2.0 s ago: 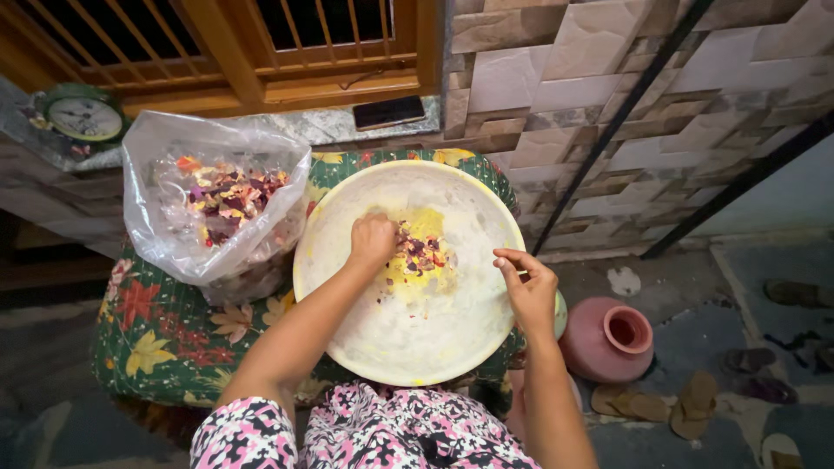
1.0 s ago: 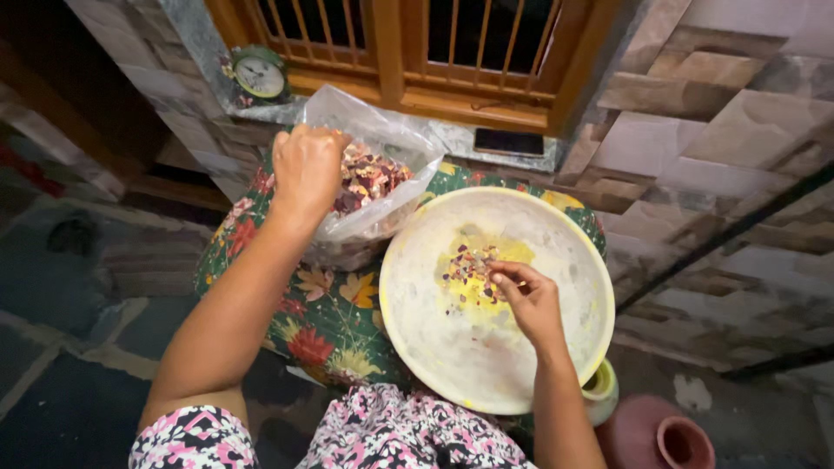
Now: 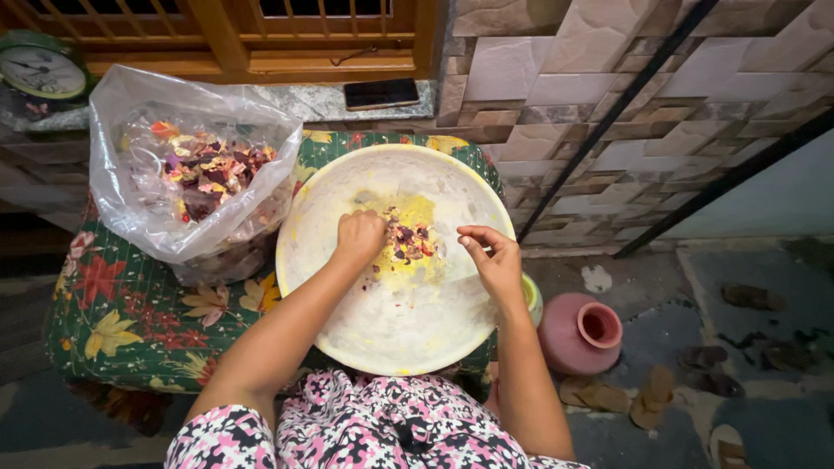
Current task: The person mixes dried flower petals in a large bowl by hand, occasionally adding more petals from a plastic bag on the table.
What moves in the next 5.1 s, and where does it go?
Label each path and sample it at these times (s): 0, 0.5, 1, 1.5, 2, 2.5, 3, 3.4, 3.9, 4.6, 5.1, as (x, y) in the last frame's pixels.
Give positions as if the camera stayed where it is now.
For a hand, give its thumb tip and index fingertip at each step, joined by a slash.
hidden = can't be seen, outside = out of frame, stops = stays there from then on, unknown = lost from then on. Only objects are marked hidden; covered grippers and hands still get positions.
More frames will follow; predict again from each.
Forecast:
dried flower petal: hidden hidden hidden hidden hidden hidden (364, 223) (340, 184) hidden hidden hidden
left hand: (381, 233)/(376, 232) (381, 228)/(379, 228) (311, 180)/(313, 186) (184, 159)/(191, 163) (332, 274)/(335, 254) (321, 283)/(319, 261) (320, 274)/(318, 255) stops
right hand: (461, 239)/(461, 230) (459, 236)/(458, 227) (420, 236)/(417, 228) (410, 235)/(407, 225) (428, 240)/(429, 234) (378, 230)/(378, 224) (363, 226)/(370, 222) (343, 185)/(344, 183) (343, 137)/(345, 134) (357, 209)/(362, 207) (349, 225)/(353, 224)

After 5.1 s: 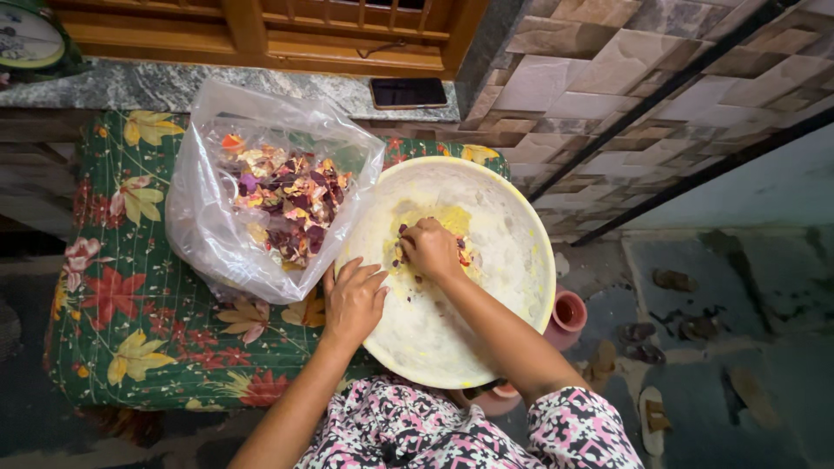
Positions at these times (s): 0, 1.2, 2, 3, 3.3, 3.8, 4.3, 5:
dried flower petal: (403, 231) (411, 247) (408, 230) hidden hidden hidden hidden hidden
left hand: (385, 291)/(384, 276) (383, 295)/(384, 282) (386, 293)/(386, 281) (409, 269)/(411, 270) (426, 242)/(424, 242) (429, 254)/(424, 247) (438, 247)/(437, 244) (306, 212)/(308, 204)
right hand: (404, 242)/(406, 239) (415, 250)/(416, 246) (406, 243)/(411, 242) (510, 249)/(515, 242) (524, 281)/(526, 274) (530, 286)/(530, 279) (523, 279)/(523, 272) (477, 270)/(475, 262)

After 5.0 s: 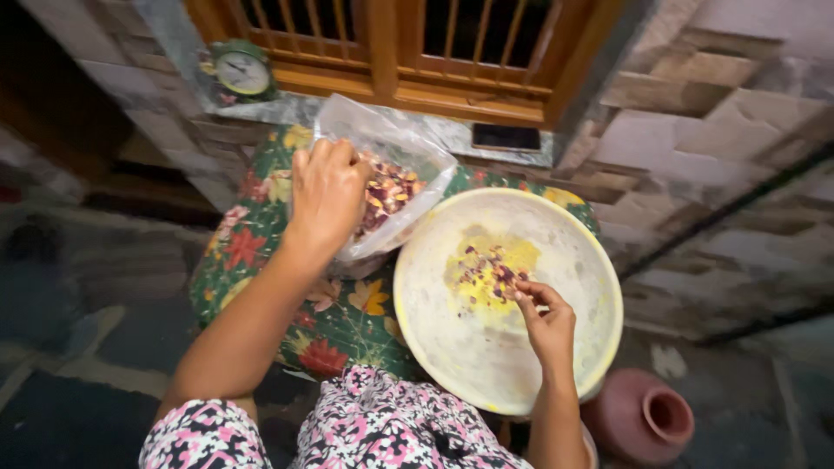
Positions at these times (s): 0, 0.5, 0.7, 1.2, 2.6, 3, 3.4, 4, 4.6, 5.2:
left hand: (363, 180)/(366, 175) (497, 293)/(498, 289) (506, 305)/(501, 299) (480, 315)/(488, 304) (482, 329)/(489, 315) (508, 335)/(515, 322) (538, 320)/(546, 316) (580, 328)/(588, 325) (576, 322)/(584, 318) (551, 314)/(556, 307)
right hand: (519, 293)/(520, 286) (576, 341)/(580, 334) (594, 359)/(597, 352) (570, 341)/(569, 331) (534, 348)/(532, 344) (529, 352)/(530, 350) (547, 349)/(545, 337) (548, 369)/(540, 358) (550, 365)/(547, 358) (533, 366)/(526, 356)

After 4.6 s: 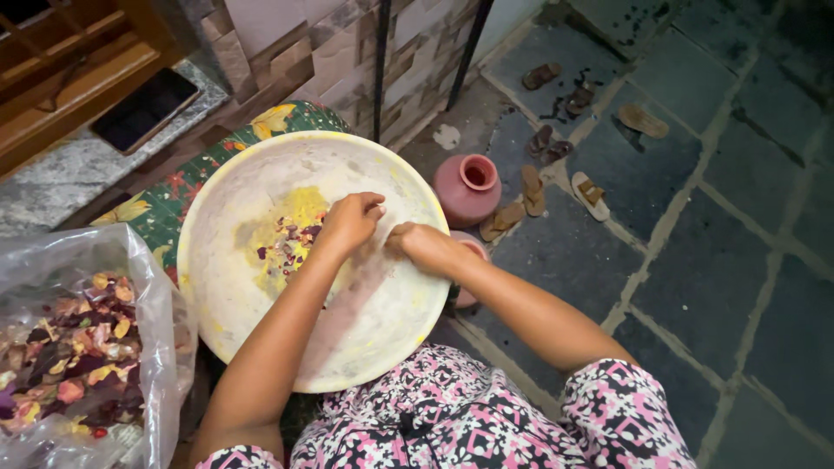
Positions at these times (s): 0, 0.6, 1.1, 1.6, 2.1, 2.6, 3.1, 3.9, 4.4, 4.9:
left hand: (381, 210)/(381, 199) (361, 230)/(357, 218) (304, 302)/(296, 283) (288, 353)/(278, 332) (278, 380)/(265, 359) (251, 397)/(234, 378) (241, 390)/(223, 372) (283, 264)/(282, 260) (295, 243)/(297, 241) (296, 248)/(293, 243)
right hand: (403, 257)/(396, 255) (395, 271)/(384, 271) (388, 274)/(381, 275) (381, 277)/(376, 279) (351, 270)/(339, 266) (17, 371)/outside (134, 315)/(102, 301) (400, 233)/(392, 224) (405, 233)/(398, 222) (399, 235)/(391, 226)

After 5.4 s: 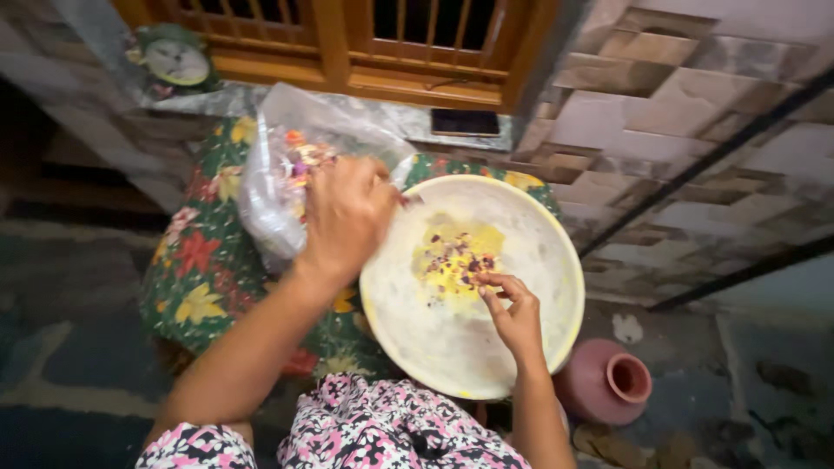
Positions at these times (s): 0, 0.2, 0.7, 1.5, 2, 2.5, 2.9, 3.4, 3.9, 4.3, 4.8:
dried flower petal: (409, 201) (314, 149) hidden hidden hidden hidden hidden hidden hidden hidden hidden
dried flower petal: hidden hidden hidden hidden hidden hidden hidden (540, 286) (550, 304) (535, 294) (513, 294)
left hand: (390, 198)/(388, 202) (316, 166)/(307, 157) (405, 293)/(412, 277) (407, 294)/(411, 277) (406, 294)/(411, 280) (405, 292)/(410, 279) (402, 293)/(406, 280) (443, 275)/(442, 276) (453, 278)/(450, 279) (448, 262)/(444, 266) (331, 194)/(333, 195)
right hand: (483, 289)/(482, 278) (468, 279)/(467, 266) (495, 266)/(494, 257) (473, 267)/(471, 263) (454, 274)/(462, 268) (453, 230)/(456, 228) (397, 190)/(374, 169) (545, 291)/(545, 280) (555, 307)/(553, 296) (540, 298)/(537, 289) (518, 299)/(513, 287)

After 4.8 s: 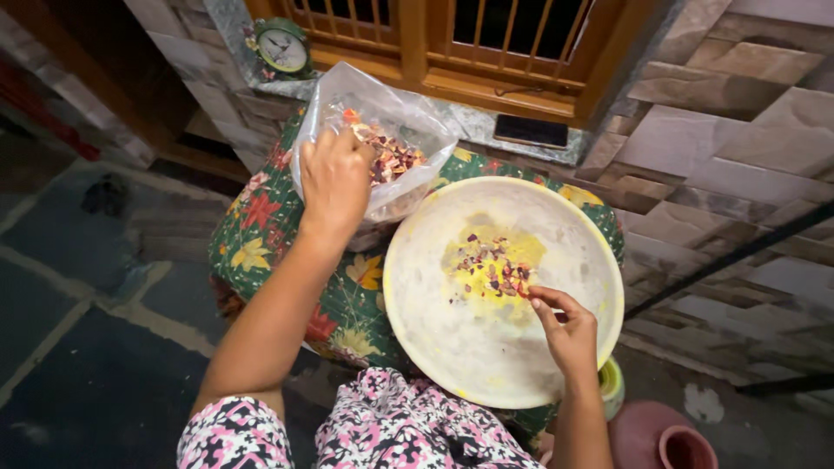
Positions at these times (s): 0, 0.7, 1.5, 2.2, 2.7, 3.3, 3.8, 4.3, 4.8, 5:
dried flower petal: (529, 294) (559, 310) (558, 308) (512, 275) (522, 286) (522, 288) (418, 130) hidden hidden hidden
left hand: (361, 155)/(363, 157) (486, 282)/(487, 281) (482, 273)/(480, 275) (354, 154)/(357, 151) (443, 295)/(453, 280) (444, 299)/(450, 292) (427, 283)/(430, 273) (443, 297)/(449, 283) (469, 312)/(473, 296) (467, 313)/(470, 297)
right hand: (533, 300)/(531, 288) (563, 315)/(563, 304) (563, 313)/(563, 302) (516, 279)/(514, 267) (527, 293)/(526, 283) (529, 291)/(531, 290) (430, 143)/(431, 123) (524, 260)/(524, 255) (526, 298)/(528, 296) (527, 299)/(531, 298)

